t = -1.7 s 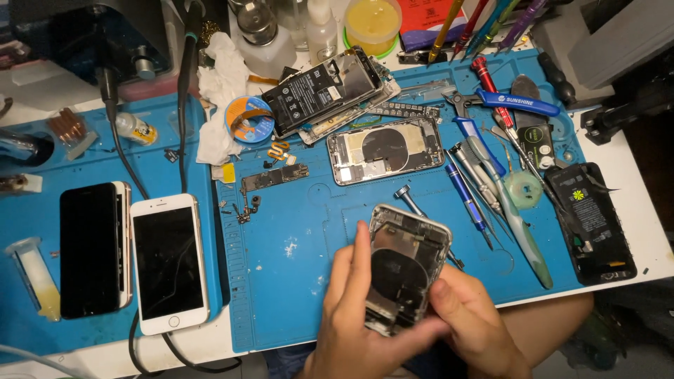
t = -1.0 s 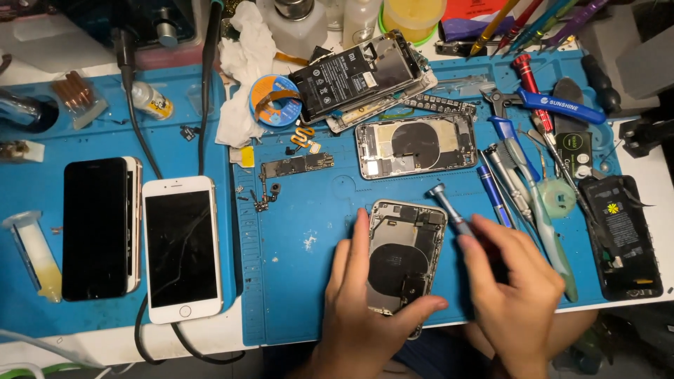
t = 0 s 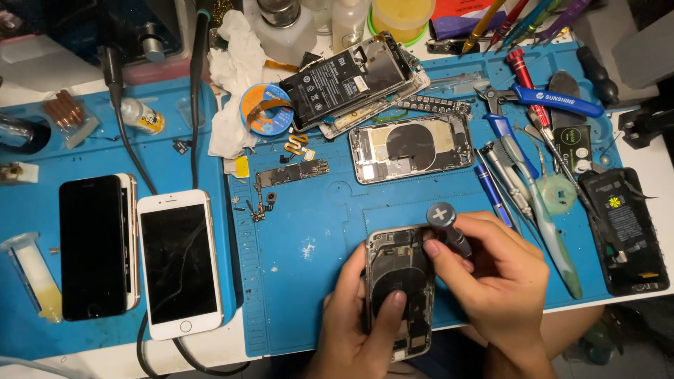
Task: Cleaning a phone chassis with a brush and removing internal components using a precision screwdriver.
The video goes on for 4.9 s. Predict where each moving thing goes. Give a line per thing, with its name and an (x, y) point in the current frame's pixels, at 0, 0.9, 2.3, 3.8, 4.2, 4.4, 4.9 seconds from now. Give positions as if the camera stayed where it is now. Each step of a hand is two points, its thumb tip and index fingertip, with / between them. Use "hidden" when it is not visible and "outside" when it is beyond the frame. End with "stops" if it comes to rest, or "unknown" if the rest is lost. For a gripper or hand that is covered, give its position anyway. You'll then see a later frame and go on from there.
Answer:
open white phone chassis: (400, 292) (415, 300) (405, 313) (400, 300) (401, 301) (400, 301) (414, 299)
dark gray precision screwdriver: (453, 234) (446, 249) (494, 226) (510, 226) (496, 232) (478, 222) (488, 222)
left hand: (403, 291)/(385, 238) (424, 327)/(403, 240) (408, 318)/(417, 262) (397, 300)/(356, 217) (401, 298)/(370, 218) (402, 295)/(372, 218) (405, 282)/(372, 217)
right hand: (432, 241)/(442, 226) (438, 242)/(432, 227) (462, 248)/(448, 236) (483, 233)/(581, 227) (456, 233)/(553, 236) (453, 240)/(524, 220) (461, 234)/(535, 213)

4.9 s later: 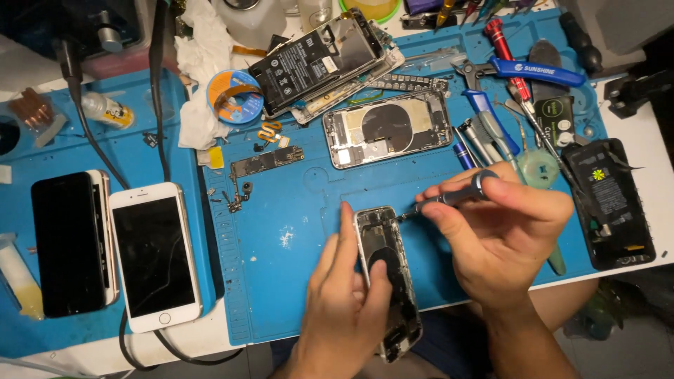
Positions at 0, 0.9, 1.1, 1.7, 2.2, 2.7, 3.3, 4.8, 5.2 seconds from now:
open white phone chassis: (389, 282) (368, 265) (354, 239) (350, 233) (350, 232) (350, 232) (347, 235) (350, 250) (350, 250)
dark gray precision screwdriver: (448, 199) (443, 204) (447, 199) (445, 199) (432, 211) (431, 207) (425, 211) (413, 217) (418, 208)
left hand: (379, 266)/(346, 202) (403, 300)/(345, 226) (357, 283)/(334, 206) (346, 272)/(330, 203) (348, 270)/(330, 205) (348, 270)/(334, 202) (360, 279)/(342, 199) (297, 254)/(306, 251) (316, 241)/(314, 229)
right hand: (430, 214)/(498, 188) (421, 225)/(490, 200) (425, 219)/(500, 197) (424, 217)/(495, 198) (400, 227)/(468, 217) (401, 223)/(469, 208) (410, 222)/(436, 220) (426, 238)/(433, 227) (434, 216)/(451, 215)

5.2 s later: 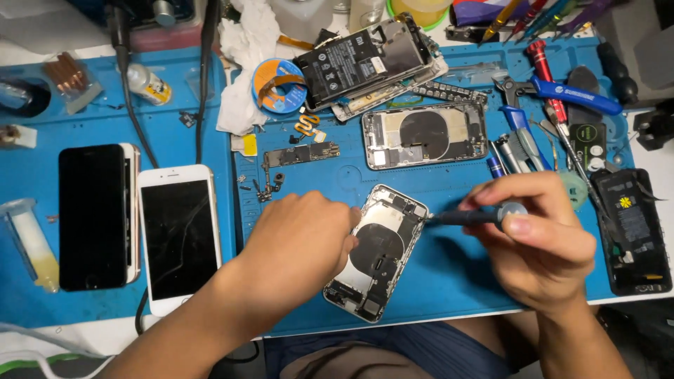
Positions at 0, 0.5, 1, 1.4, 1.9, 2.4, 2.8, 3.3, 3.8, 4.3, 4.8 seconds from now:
open white phone chassis: (376, 253) (376, 253) (376, 253) (386, 257) (388, 257) (394, 258) stops
dark gray precision screwdriver: (471, 217) (473, 221) (486, 213) (483, 207) (483, 216) (476, 217) (478, 219) (476, 218) (481, 219) (506, 214) (489, 212)
left hand: (347, 240)/(343, 228) (323, 197)/(333, 192) (384, 195)/(377, 188) (391, 221)/(377, 221) (370, 245)/(379, 237) (397, 239)/(385, 238) (395, 239)/(389, 230) (390, 239)/(388, 231) (392, 237)/(388, 229) (394, 237)/(388, 234) (415, 235)/(410, 233)
right hand: (482, 226)/(513, 227) (489, 236)/(519, 229) (488, 229)/(541, 220) (473, 226)/(527, 204) (482, 231)/(540, 225) (465, 239)/(515, 219) (471, 233)/(528, 221) (463, 243)/(516, 219) (486, 244)/(523, 226) (492, 230)/(584, 210) (478, 228)/(550, 203)

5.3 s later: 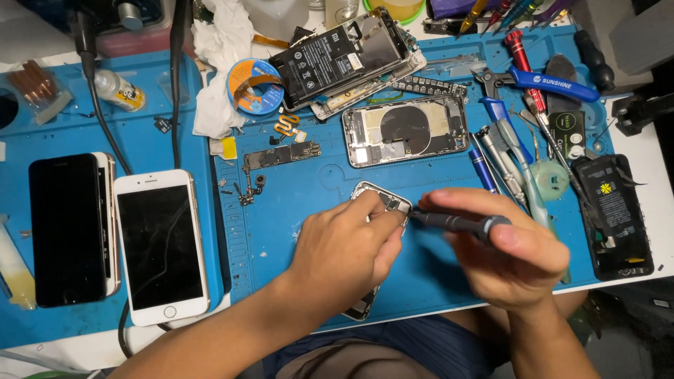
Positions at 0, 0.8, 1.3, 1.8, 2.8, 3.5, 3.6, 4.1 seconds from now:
dark gray precision screwdriver: (456, 223) (454, 218) (455, 221) (464, 217) (457, 212) (456, 210) (456, 213) (500, 185)
left hand: (397, 231)/(393, 229) (397, 229)/(395, 226) (397, 230)/(394, 226) (397, 228)/(399, 222) (400, 218)/(410, 207) (399, 220)/(407, 208) (398, 220)/(406, 206) (405, 220)/(398, 216)
right hand: (463, 232)/(452, 205) (483, 232)/(496, 225) (453, 241)/(502, 223) (473, 229)/(513, 210) (446, 225)/(485, 201) (453, 235)/(496, 201) (453, 232)/(501, 205) (490, 205)/(566, 157)

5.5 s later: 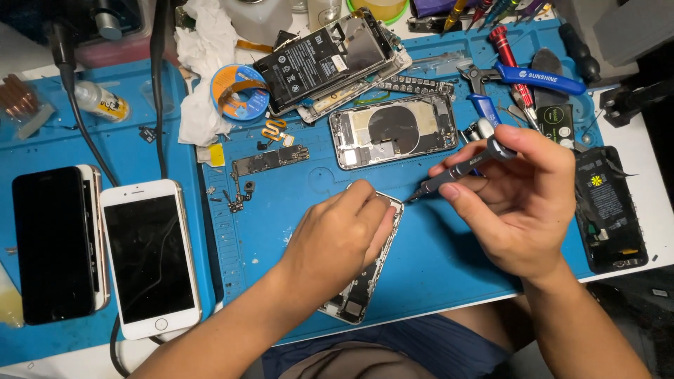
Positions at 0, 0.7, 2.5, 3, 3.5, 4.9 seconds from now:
dark gray precision screwdriver: (458, 172) (448, 173) (455, 230) stops
green and white toothbrush: (531, 182) (531, 182) (531, 182) (531, 182) (531, 182) (577, 152)
left hand: (393, 211)/(378, 216) (384, 215)/(381, 212) (386, 218)/(396, 203) (384, 222)/(392, 203) (383, 224)/(391, 210) (388, 223)/(397, 202)

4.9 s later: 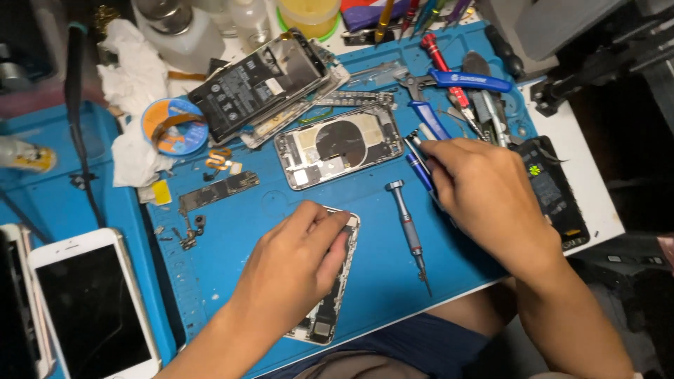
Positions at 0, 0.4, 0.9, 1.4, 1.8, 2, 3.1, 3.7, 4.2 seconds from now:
silver precision screwdriver: hidden hidden (377, 185) (373, 184) (365, 203) (361, 212) (365, 206) (365, 208) (363, 213)
green and white toothbrush: (503, 153) (496, 162) (484, 177) stops
left hand: (343, 239)/(349, 218) (342, 239)/(343, 209) (339, 238)/(339, 214) (339, 237)/(338, 212) stops
right hand: (433, 164)/(421, 143) (457, 141)/(458, 91) (387, 193)/(409, 161) (383, 189)/(403, 159) (364, 216)/(386, 196) (358, 231)/(382, 211) (359, 225)/(384, 202) (363, 225)/(389, 201) (369, 235)/(383, 218)

